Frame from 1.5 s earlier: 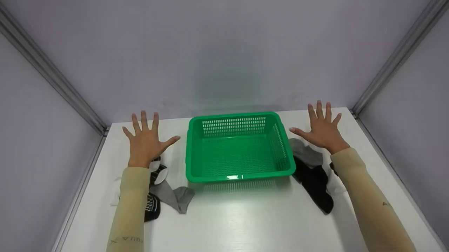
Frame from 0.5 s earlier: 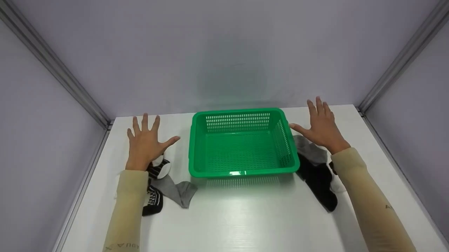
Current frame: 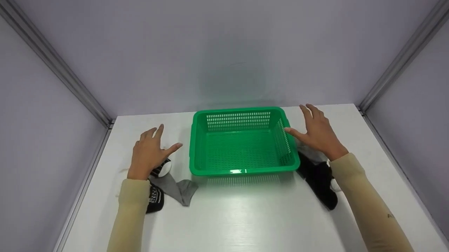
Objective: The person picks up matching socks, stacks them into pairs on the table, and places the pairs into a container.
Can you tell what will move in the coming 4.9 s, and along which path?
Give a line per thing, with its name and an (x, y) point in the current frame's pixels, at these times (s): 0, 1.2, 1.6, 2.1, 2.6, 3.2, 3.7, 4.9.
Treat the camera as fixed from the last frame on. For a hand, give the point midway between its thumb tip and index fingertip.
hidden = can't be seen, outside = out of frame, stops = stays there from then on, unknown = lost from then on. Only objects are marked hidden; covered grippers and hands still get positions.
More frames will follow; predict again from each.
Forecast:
gray ankle sock: (175, 188) (175, 188) (175, 188) (175, 188) (175, 188) (179, 190) (182, 194) (210, 195)
left hand: (172, 134) (165, 169) (164, 176) (164, 179) (169, 178) (172, 182) (168, 186) (196, 187)
right hand: (294, 117) (267, 160) (237, 186) (207, 202) (184, 206) (186, 205) (194, 200) (233, 187)

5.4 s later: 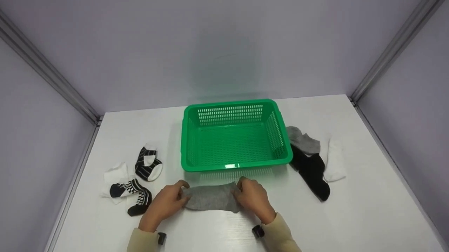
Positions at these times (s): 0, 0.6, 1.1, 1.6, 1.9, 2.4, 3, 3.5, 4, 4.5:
gray ankle sock: (211, 197) (237, 199) (249, 203) (246, 201) (245, 196) (246, 196) (244, 192) (243, 191) stops
left hand: (192, 191) (214, 198) (222, 201) (222, 199) (223, 199) (234, 196) (230, 196) (228, 193) (217, 192) (215, 184)
right hand: (237, 189) (262, 188) (275, 191) (270, 187) (268, 187) (259, 190) stops

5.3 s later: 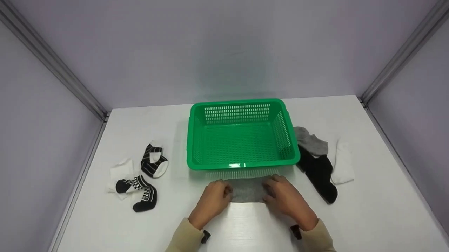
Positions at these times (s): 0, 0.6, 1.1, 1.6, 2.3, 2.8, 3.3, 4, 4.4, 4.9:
gray ankle sock: (311, 141) (311, 141) (311, 141) (311, 141) (309, 140) (308, 142) (315, 159) (264, 192) (262, 190) (263, 188)
left hand: (231, 191) (229, 189) (241, 188) (265, 189) (249, 201) (250, 203) (256, 192) (255, 188) (253, 189) (247, 196)
right hand: (263, 189) (269, 187) (296, 172) (307, 154) (317, 141) (318, 148) (324, 156) (276, 186) (277, 180) (281, 178)

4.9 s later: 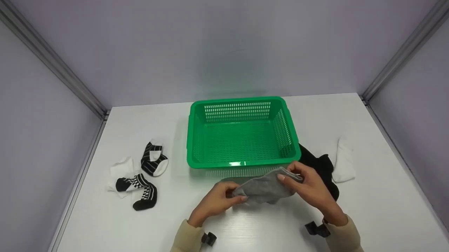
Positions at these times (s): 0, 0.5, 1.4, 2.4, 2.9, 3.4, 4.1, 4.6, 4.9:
gray ankle sock: (264, 187) (253, 188) (253, 187) (253, 188) (250, 190) stops
left hand: (248, 194) (232, 181) (225, 181) (227, 178) (225, 182) (225, 178) (223, 179) (241, 187) (237, 188)
right hand: (282, 176) (279, 185) (281, 179) (280, 178) (274, 180) (275, 180) (273, 178) (260, 186) (258, 185)

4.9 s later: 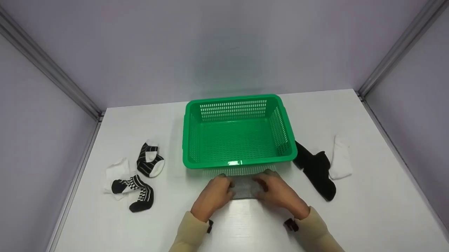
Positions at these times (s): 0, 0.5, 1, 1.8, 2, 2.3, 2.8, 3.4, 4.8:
gray ankle sock: hidden hidden hidden hidden hidden hidden hidden (245, 190) (250, 174)
gray ankle sock: (245, 187) (244, 187) (245, 187) (248, 187) (247, 186) (246, 186) (246, 186) (245, 187) (250, 171)
left hand: (234, 187) (231, 185) (231, 187) (230, 187) (230, 185) (226, 182) (222, 177) (223, 184) (220, 170)
right hand: (255, 184) (255, 185) (261, 180) (265, 181) (265, 181) (265, 180) (270, 177) (266, 181) (273, 162)

